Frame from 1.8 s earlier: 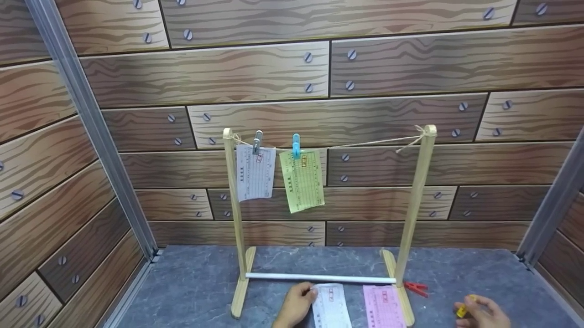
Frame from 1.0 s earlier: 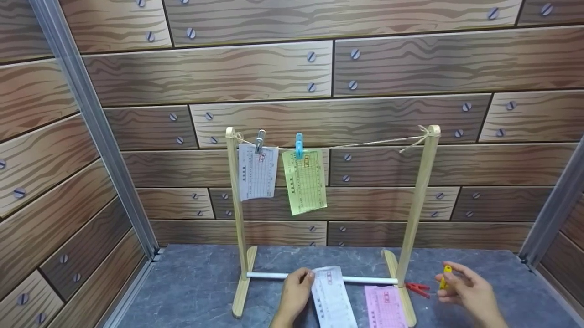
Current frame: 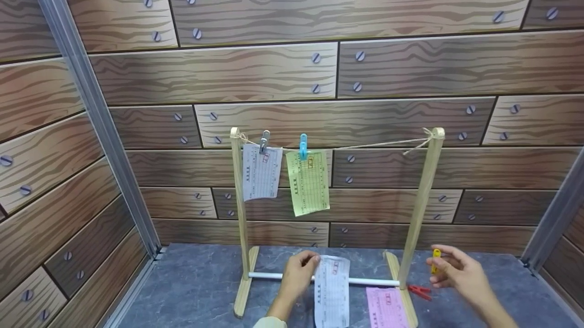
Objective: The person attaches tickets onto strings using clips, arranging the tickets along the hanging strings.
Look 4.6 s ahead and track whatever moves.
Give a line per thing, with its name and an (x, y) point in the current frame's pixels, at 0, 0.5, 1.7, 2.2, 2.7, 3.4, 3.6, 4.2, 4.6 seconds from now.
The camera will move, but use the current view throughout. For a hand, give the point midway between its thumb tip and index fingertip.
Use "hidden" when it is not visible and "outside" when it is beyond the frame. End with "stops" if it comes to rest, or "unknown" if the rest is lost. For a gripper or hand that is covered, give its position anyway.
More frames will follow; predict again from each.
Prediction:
white paper ticket: (332, 292) (337, 282) (343, 271) (343, 259) (347, 248) (353, 222) (352, 204) (362, 187) (358, 184)
yellow clip: (436, 261) (430, 253) (422, 244) (420, 232) (414, 219) (411, 206) (410, 205) (412, 200) (413, 191)
left hand: (327, 259) (330, 250) (337, 232) (338, 222) (342, 210) (344, 187) (344, 176) (348, 151) (346, 152)
right hand: (434, 254) (430, 246) (423, 238) (420, 228) (413, 217) (411, 204) (411, 202) (413, 197) (413, 190)

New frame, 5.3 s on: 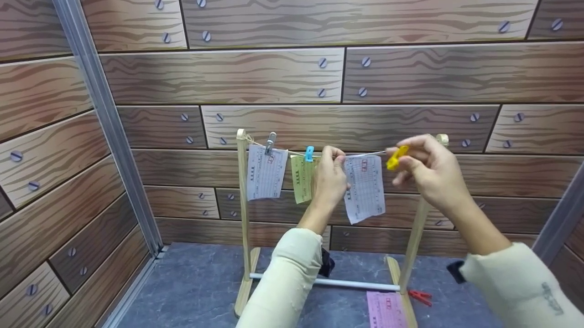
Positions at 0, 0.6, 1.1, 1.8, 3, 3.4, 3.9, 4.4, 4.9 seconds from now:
yellow clip: (397, 158) (357, 159) (359, 156) (354, 152) stops
pink paper ticket: (387, 311) (387, 311) (387, 311) (387, 311) (387, 311) (387, 311) (387, 311) (391, 326) outside
left hand: (350, 161) (350, 164) (349, 167) (348, 164) (337, 241) (362, 292) (377, 301) (373, 308) (370, 305)
right hand: (402, 158) (361, 153) (361, 154) (394, 155) (459, 247) (439, 292) (428, 301) (434, 305) (436, 307)

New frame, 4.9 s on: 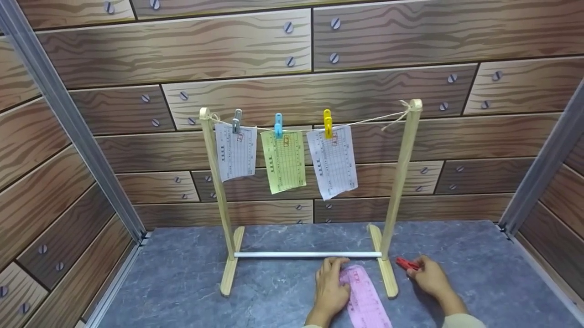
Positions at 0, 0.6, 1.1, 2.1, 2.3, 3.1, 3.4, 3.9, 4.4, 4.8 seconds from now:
pink paper ticket: (365, 298) (362, 302) (364, 306) (349, 302) (349, 296) (352, 257) (352, 231) (362, 210) (361, 192) (359, 155)
red clip: (407, 264) (408, 265) (411, 265) (413, 254) (411, 246) (409, 223) (409, 217) (410, 213) (414, 205) (425, 199)
left hand: (353, 273) (349, 274) (350, 282) (342, 271) (341, 262) (352, 225) (352, 213) (354, 204) (352, 178) (346, 148)
right hand: (416, 269) (418, 269) (420, 269) (419, 252) (417, 244) (415, 219) (415, 214) (416, 208) (422, 200) (432, 195)

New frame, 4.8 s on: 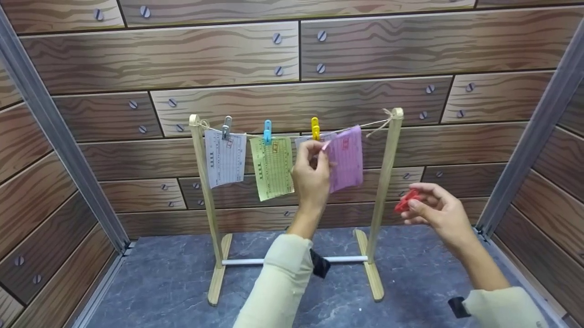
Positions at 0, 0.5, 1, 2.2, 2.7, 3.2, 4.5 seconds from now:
pink paper ticket: (345, 159) (359, 138) (367, 150) (370, 158) (367, 160) stops
red clip: (407, 201) (414, 199) (414, 196) (371, 124) (369, 130) (368, 130) (361, 126)
left hand: (333, 154) (348, 142) (356, 136) (360, 142) unknown
right hand: (414, 198) (421, 196) (423, 192) (377, 127) (374, 133) (370, 135) unknown

